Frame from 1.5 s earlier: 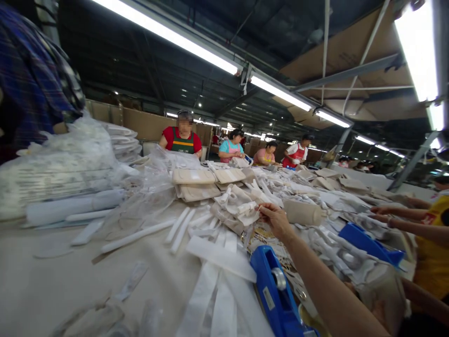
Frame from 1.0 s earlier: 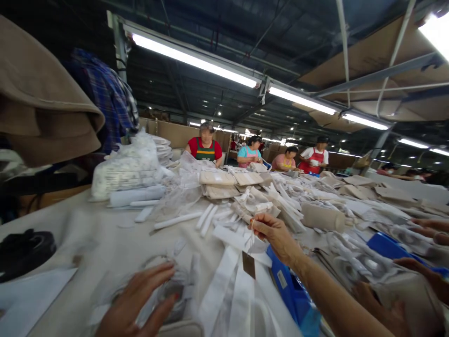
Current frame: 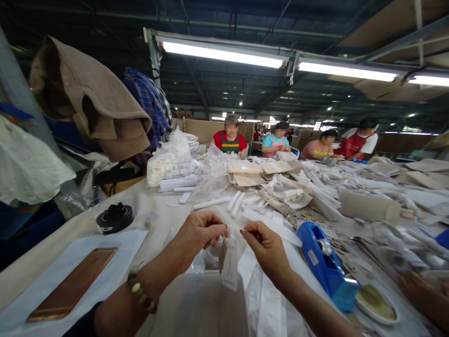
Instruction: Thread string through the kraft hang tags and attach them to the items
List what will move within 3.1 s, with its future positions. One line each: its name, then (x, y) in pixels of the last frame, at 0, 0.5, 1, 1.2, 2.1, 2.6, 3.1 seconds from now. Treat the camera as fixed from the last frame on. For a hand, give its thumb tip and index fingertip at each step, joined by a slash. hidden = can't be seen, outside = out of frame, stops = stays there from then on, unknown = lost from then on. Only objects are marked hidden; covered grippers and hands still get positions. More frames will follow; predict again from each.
kraft hang tag with string: (224, 255) (232, 264) (238, 270) (241, 254) (240, 280) (250, 269) (251, 263)
left hand: (231, 227)/(226, 233) (244, 224)/(237, 229) (257, 228)/(248, 232) (254, 226)/(245, 232) (241, 217)/(234, 220) (231, 220)/(224, 226) (237, 223)/(230, 230)
right hand: (242, 232)/(245, 238) (258, 234)/(258, 239) (240, 257)/(236, 237) (233, 270)/(232, 250) (246, 306)/(231, 280) (250, 284)/(253, 279) (250, 274)/(250, 278)

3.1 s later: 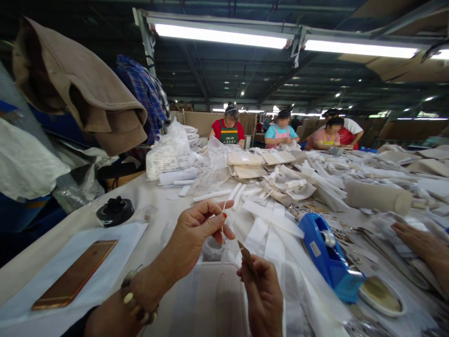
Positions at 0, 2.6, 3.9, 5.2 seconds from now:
kraft hang tag with string: (247, 257) (229, 224) (223, 209) (204, 214)
beige handbag with plastic-wrapped handles: (207, 301) hidden (190, 226) (190, 226)
right hand: (247, 268)/(247, 272) (215, 221)/(214, 225) (220, 209)/(217, 209) (197, 212)/(205, 215)

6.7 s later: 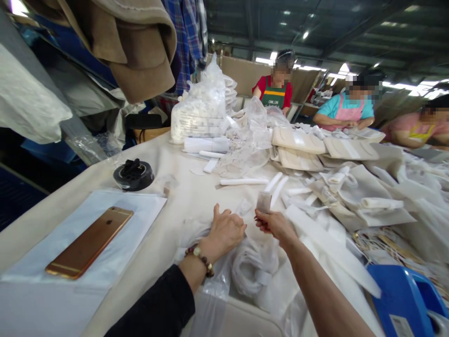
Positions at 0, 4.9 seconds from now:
beige handbag with plastic-wrapped handles: (228, 309) outside
left hand: (246, 222)/(247, 230) (223, 324)/(258, 290)

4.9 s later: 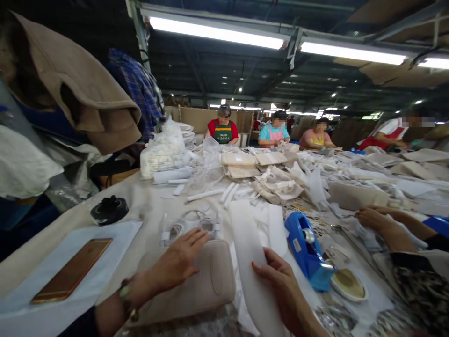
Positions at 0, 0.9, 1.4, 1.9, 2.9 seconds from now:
beige handbag with plastic-wrapped handles: (193, 281) (205, 265) (208, 254) (212, 242) (182, 286)
white foam strip: (251, 262) hidden hidden (231, 258) (227, 271)
left hand: (192, 267)/(209, 239) (202, 265)/(218, 260) unknown

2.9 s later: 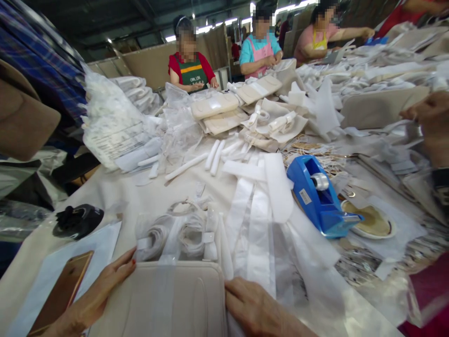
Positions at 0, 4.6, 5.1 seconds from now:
beige handbag with plastic-wrapped handles: (168, 298) (191, 251) hidden
white foam strip: (224, 255) (212, 216) hidden
right hand: (236, 306)/(223, 308) (213, 259)/(223, 222) unknown

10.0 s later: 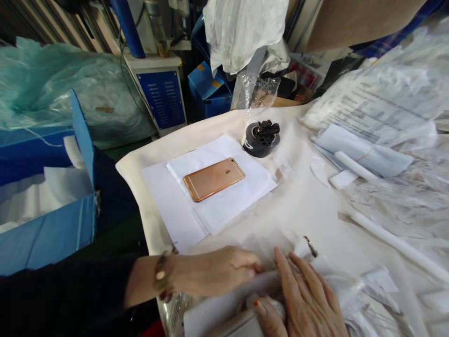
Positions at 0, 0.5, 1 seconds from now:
beige handbag with plastic-wrapped handles: (249, 320) (257, 322) (266, 325)
white foam strip: (228, 301) (250, 280) (266, 272)
left hand: (252, 278)/(258, 293) (220, 324)/(208, 333) (245, 319)/(248, 306)

